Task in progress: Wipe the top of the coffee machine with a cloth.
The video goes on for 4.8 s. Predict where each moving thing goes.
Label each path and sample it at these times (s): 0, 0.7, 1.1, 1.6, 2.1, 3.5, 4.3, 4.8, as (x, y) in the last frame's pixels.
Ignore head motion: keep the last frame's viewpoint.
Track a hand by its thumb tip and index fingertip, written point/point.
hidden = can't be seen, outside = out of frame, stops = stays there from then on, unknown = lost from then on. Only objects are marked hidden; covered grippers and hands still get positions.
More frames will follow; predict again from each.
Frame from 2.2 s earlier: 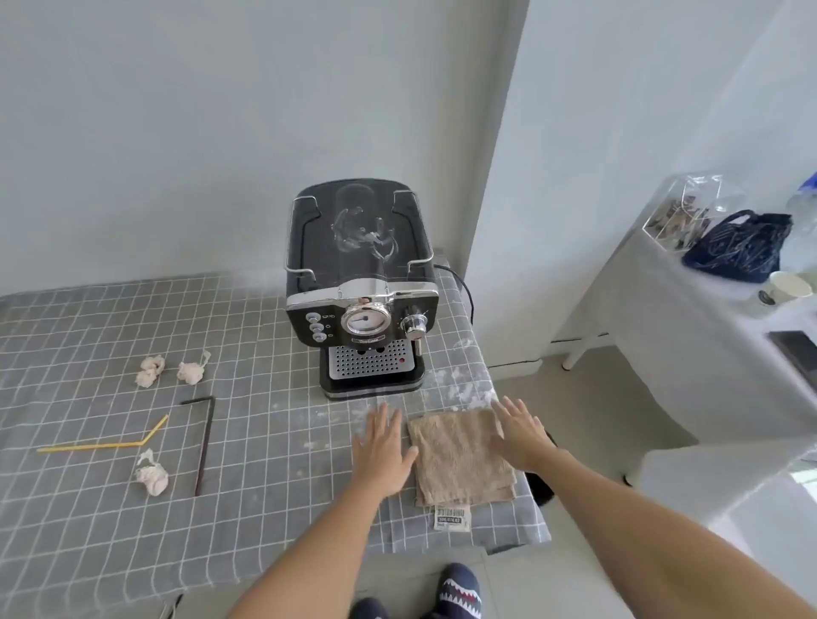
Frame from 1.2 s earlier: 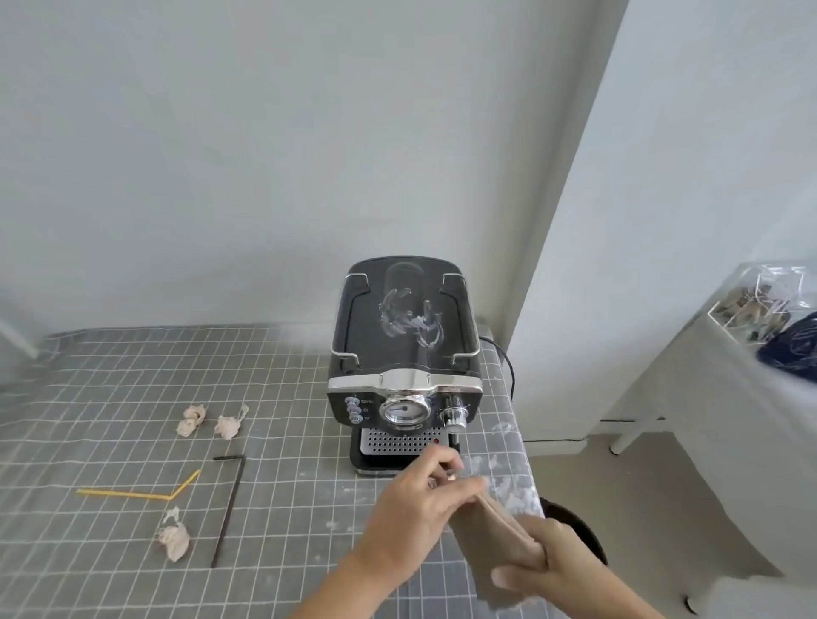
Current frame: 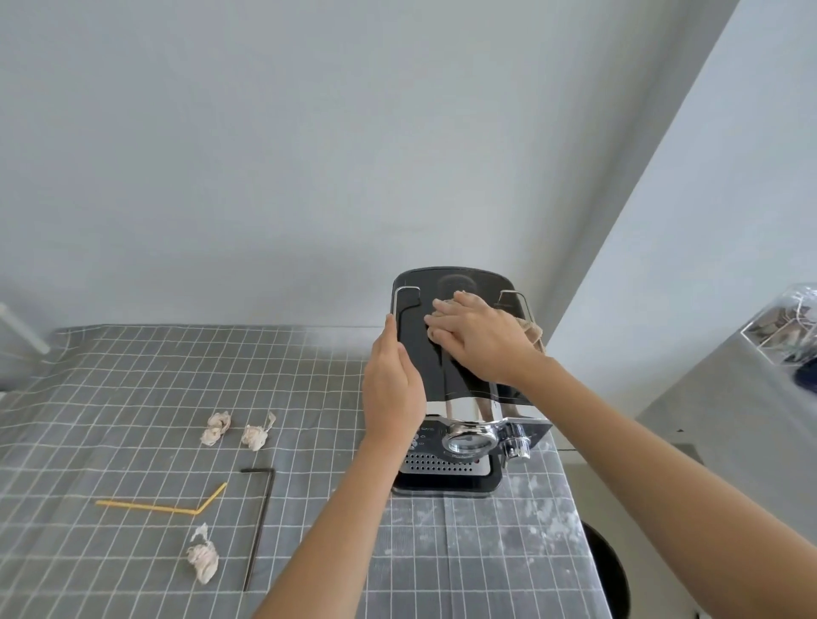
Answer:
beige cloth: (511, 332) (463, 308) (476, 333) (474, 296) (470, 294) (480, 344) (471, 313) (471, 295)
right hand: (436, 327)/(424, 318) (448, 294)/(444, 287) (434, 359)/(440, 319) (442, 300)/(455, 282) (448, 263)/(458, 282) (457, 365)/(435, 352) (436, 324)/(420, 322) (450, 298)/(446, 308)

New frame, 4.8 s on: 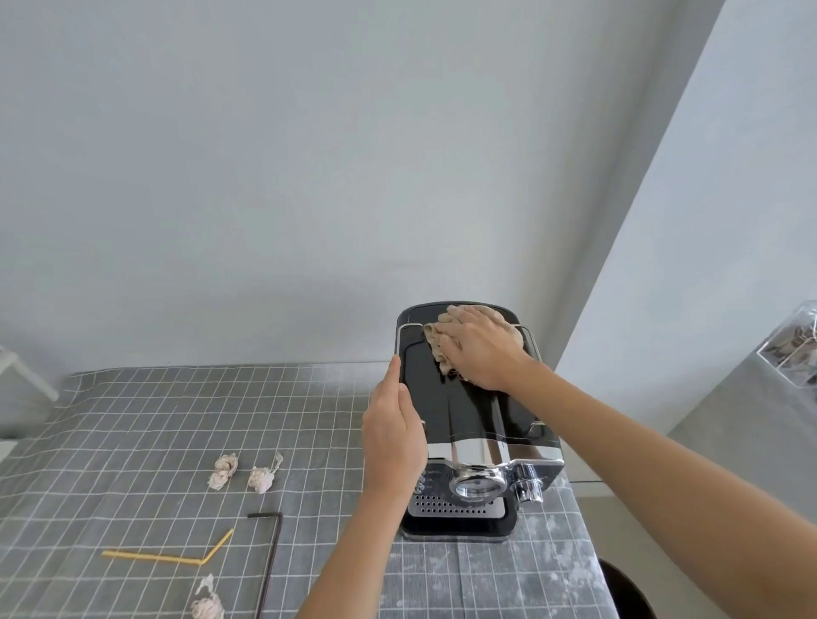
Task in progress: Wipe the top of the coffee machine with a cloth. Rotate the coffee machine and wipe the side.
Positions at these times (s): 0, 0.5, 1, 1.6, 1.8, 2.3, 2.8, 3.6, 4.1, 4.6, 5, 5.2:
beige cloth: (466, 332) (455, 323) (487, 344) (478, 324) (475, 361) (487, 368) (486, 377) (588, 519) outside outside stops
black coffee machine: (468, 419) (468, 419) (468, 419) (468, 419) (468, 419) (468, 419) (468, 419) (468, 419) (468, 419) (465, 412) (460, 416) (447, 422)
left hand: (397, 384)/(394, 353) (400, 379)/(394, 350) (400, 380)/(395, 353) (399, 380)/(392, 353) (398, 381)/(392, 355) (396, 384)/(393, 354) (397, 383)/(394, 356) (399, 381)/(398, 353) (400, 384)/(395, 357) (408, 360)/(402, 349) (395, 361)/(390, 346) (397, 341)/(402, 333)
right hand: (445, 335)/(442, 345) (441, 309)/(436, 326) (445, 355)/(436, 351) (448, 313)/(454, 317) (438, 354)/(433, 349) (450, 364)/(454, 344) (446, 372)/(441, 357) (561, 514)/(541, 475) (549, 595)/(532, 573) (549, 360)/(550, 386) (550, 371)/(548, 395) (537, 392)/(546, 418)

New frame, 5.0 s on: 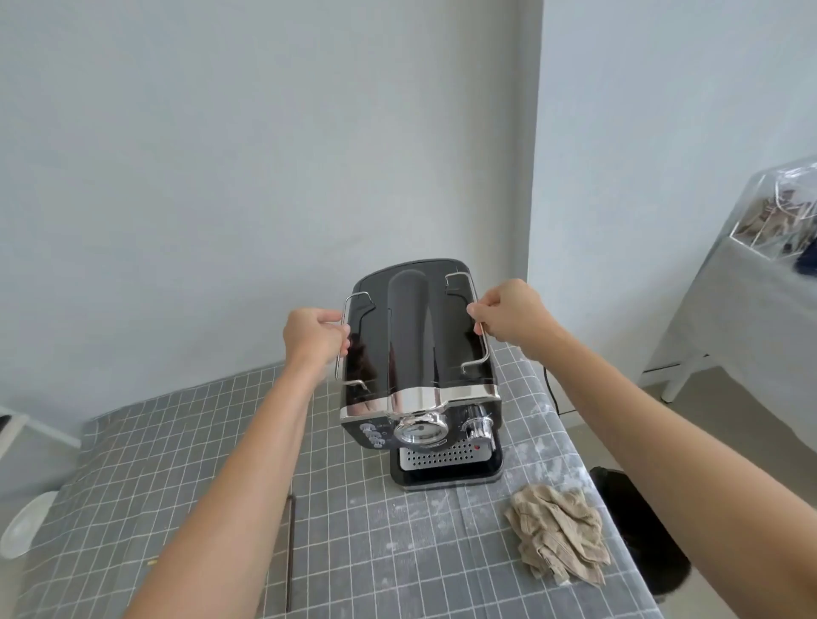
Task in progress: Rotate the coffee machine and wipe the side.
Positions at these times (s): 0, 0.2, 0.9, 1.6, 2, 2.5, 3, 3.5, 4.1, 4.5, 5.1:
beige cloth: (558, 531) (558, 531) (558, 531) (564, 529) (564, 522) (596, 528) (534, 379) (534, 417) (512, 421) (527, 419) (533, 400)
left hand: (341, 335)/(335, 322) (339, 316)/(344, 307) (384, 282)/(394, 279) (499, 345)/(517, 324) (502, 356)/(519, 330) stops
right hand: (480, 307)/(483, 330) (468, 330)/(475, 351) (411, 384)/(406, 396) (557, 512)/(542, 506) (512, 531)/(525, 514) (626, 512)/(609, 509) (539, 348)/(530, 333) (520, 411)/(530, 392) (497, 415)/(522, 401) (525, 417)/(540, 401) (528, 391)/(540, 371)

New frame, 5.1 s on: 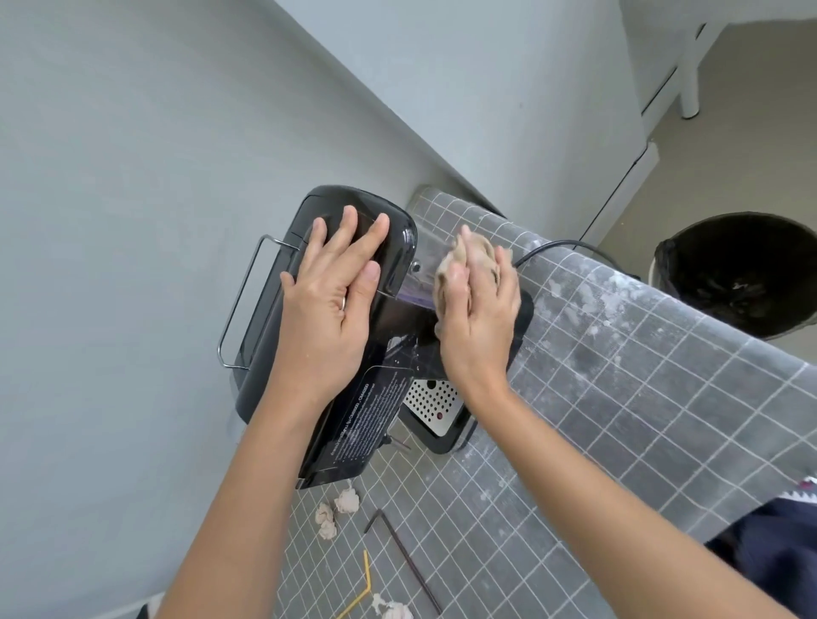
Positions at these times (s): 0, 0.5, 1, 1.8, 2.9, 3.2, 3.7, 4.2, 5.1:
beige cloth: (467, 272) (462, 275) (433, 258) (465, 346) (535, 403) (624, 373) (538, 369) (439, 364) (428, 340)
left hand: (369, 261)/(378, 212) (367, 259)/(378, 209) (364, 259)/(375, 209) (364, 259)/(378, 208) (357, 256)/(379, 213) (360, 264)/(375, 215) (326, 283)/(369, 229) (308, 272)/(376, 230) (301, 274)/(375, 231)
right hand: (459, 265)/(464, 228) (441, 275)/(457, 232) (414, 239)/(423, 199) (461, 335)/(485, 298) (530, 352)/(504, 353) (518, 390)/(520, 351) unknown

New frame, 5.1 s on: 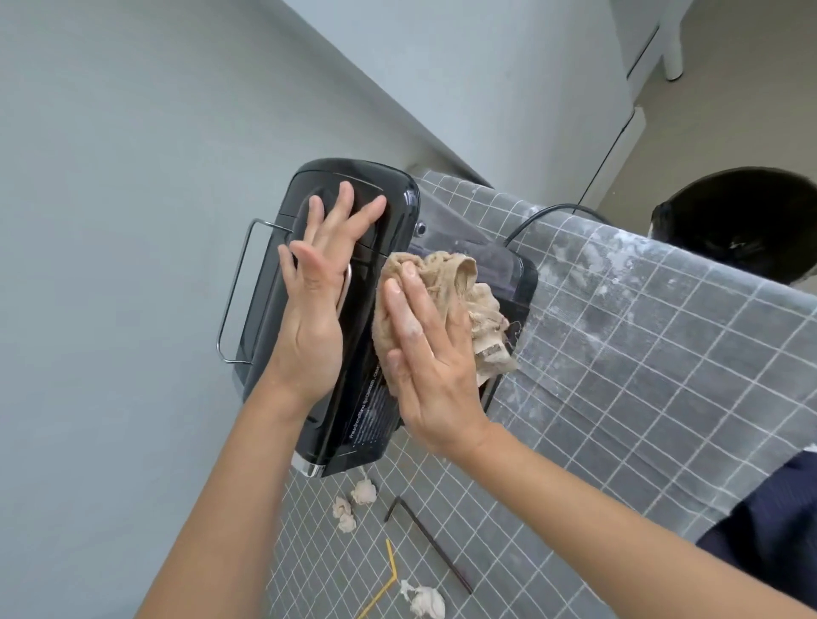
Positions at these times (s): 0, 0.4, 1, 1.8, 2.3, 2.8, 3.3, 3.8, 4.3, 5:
beige cloth: (444, 313) (442, 312) (479, 317) (468, 298) (535, 307) (515, 333) (529, 339) (518, 329) (492, 304) (491, 401)
left hand: (309, 243)/(380, 199) (332, 228)/(384, 194) (387, 265)/(387, 196) (385, 264)/(390, 195) (382, 269)/(391, 201) (383, 269)/(392, 199) (380, 270)/(387, 204) (379, 270)/(388, 200) (374, 262)/(392, 198) (370, 255)/(386, 200)
right hand: (393, 331)/(401, 273) (394, 345)/(370, 306) (450, 312)/(466, 259) (444, 274)/(459, 219) (517, 275)/(515, 250) (511, 317)/(520, 279) (502, 300)/(523, 267) (486, 325)/(499, 288) (453, 324)/(467, 267) (484, 429)/(480, 377)

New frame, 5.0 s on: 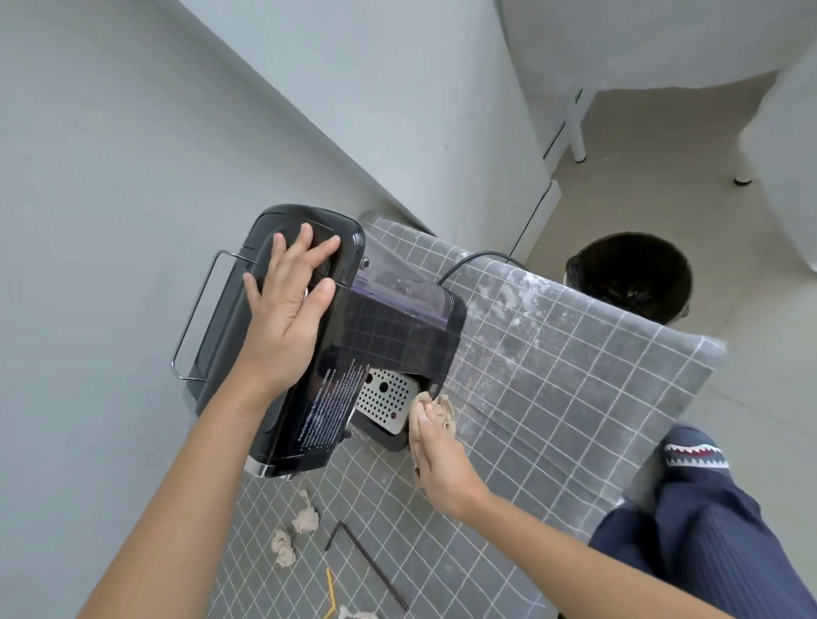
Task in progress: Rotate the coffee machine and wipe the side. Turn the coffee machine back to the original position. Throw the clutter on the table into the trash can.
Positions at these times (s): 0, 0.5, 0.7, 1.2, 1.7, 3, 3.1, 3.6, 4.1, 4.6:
beige cloth: (431, 424) (496, 452) (500, 424) stops
black coffee machine: (332, 338) (332, 338) (332, 338) (326, 339) (309, 317) (353, 276) stops
crumpled tissue ball: (282, 548) (282, 548) (282, 548) (282, 548) (282, 548) (282, 548) (282, 548) (283, 544) (268, 574) outside
left hand: (325, 277)/(340, 236) (229, 272)/(255, 252) (134, 307)/(153, 292) (187, 306)/(204, 306) (172, 366)/(175, 370) outside outside (293, 553)/(266, 535) (276, 583)/(262, 558) outside/(318, 615)
right hand: (421, 440)/(419, 394) (446, 408)/(446, 392) (344, 359)/(361, 376) (296, 323)/(295, 357) (249, 215)/(257, 231) (121, 543)/(128, 541) (188, 547)/(191, 547) (315, 535)/(290, 517) (315, 515)/(312, 518) (346, 543)/(355, 540)

